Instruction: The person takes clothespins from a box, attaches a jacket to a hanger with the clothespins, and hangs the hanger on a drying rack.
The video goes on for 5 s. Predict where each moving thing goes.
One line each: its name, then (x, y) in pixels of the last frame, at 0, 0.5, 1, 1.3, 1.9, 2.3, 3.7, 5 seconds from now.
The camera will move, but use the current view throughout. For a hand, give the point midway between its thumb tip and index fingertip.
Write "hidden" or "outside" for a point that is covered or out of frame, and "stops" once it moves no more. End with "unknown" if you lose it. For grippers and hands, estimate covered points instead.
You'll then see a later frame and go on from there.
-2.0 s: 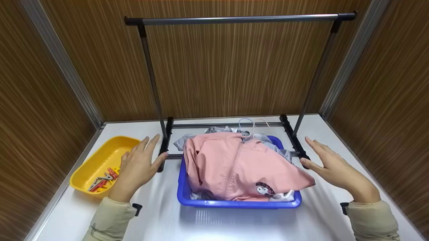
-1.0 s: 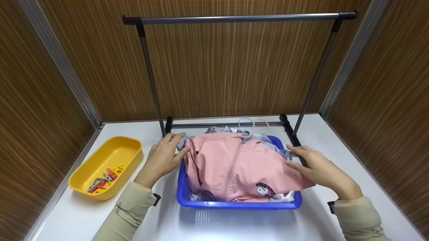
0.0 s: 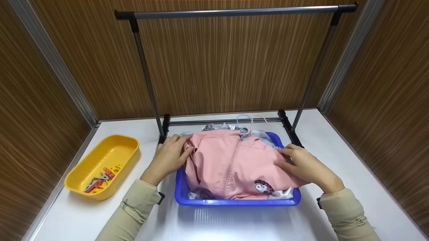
left hand: (196, 141) (196, 141) (196, 141) (196, 140) (195, 140) (193, 139) (182, 141) (179, 152)
right hand: (278, 156) (277, 156) (278, 154) (278, 152) (279, 149) (281, 148) (281, 145) (280, 149)

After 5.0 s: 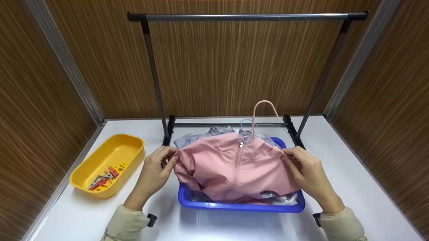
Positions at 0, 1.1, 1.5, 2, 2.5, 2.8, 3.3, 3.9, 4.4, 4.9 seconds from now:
left hand: (183, 154) (184, 157) (183, 156) (168, 149) (149, 139) (139, 138) (122, 140) (112, 146) (120, 159) (115, 172)

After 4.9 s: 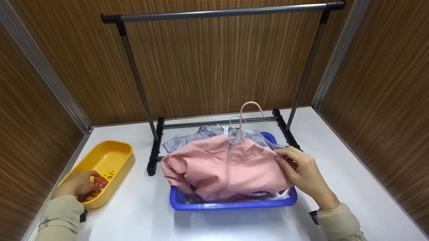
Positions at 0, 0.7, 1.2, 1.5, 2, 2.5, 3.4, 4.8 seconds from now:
gray clothespin: (94, 185) (95, 183) (94, 184) (94, 185) (94, 185) (91, 183) (96, 170) (108, 156)
left hand: (104, 180) (101, 183) (98, 182) (97, 182) (97, 182) (96, 181) (102, 169) (117, 154)

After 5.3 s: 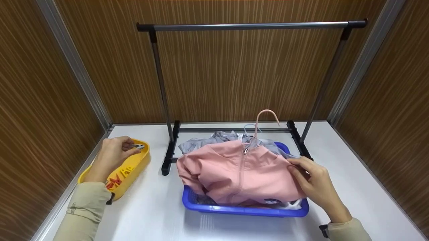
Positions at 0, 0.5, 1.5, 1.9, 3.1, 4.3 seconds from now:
gray clothespin: (137, 147) (146, 142) (183, 139) (200, 142) (217, 145) (217, 145)
left hand: (142, 146) (148, 141) (182, 137) (199, 139) (219, 143) (218, 135)

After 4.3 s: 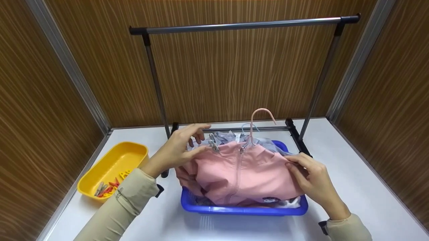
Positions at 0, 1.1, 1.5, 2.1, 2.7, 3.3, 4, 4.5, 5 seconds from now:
left hand: (214, 136) (171, 132) (153, 134) (140, 140) (127, 164) (118, 187) (119, 173) (127, 182) (126, 182)

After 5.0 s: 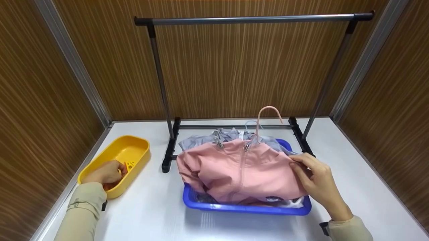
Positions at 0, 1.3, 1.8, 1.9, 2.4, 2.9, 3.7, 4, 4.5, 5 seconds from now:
gray clothespin: (100, 181) (100, 181) hidden hidden hidden hidden hidden (110, 166) (120, 160) (122, 159)
left hand: (127, 177) (109, 170) (117, 183) unknown

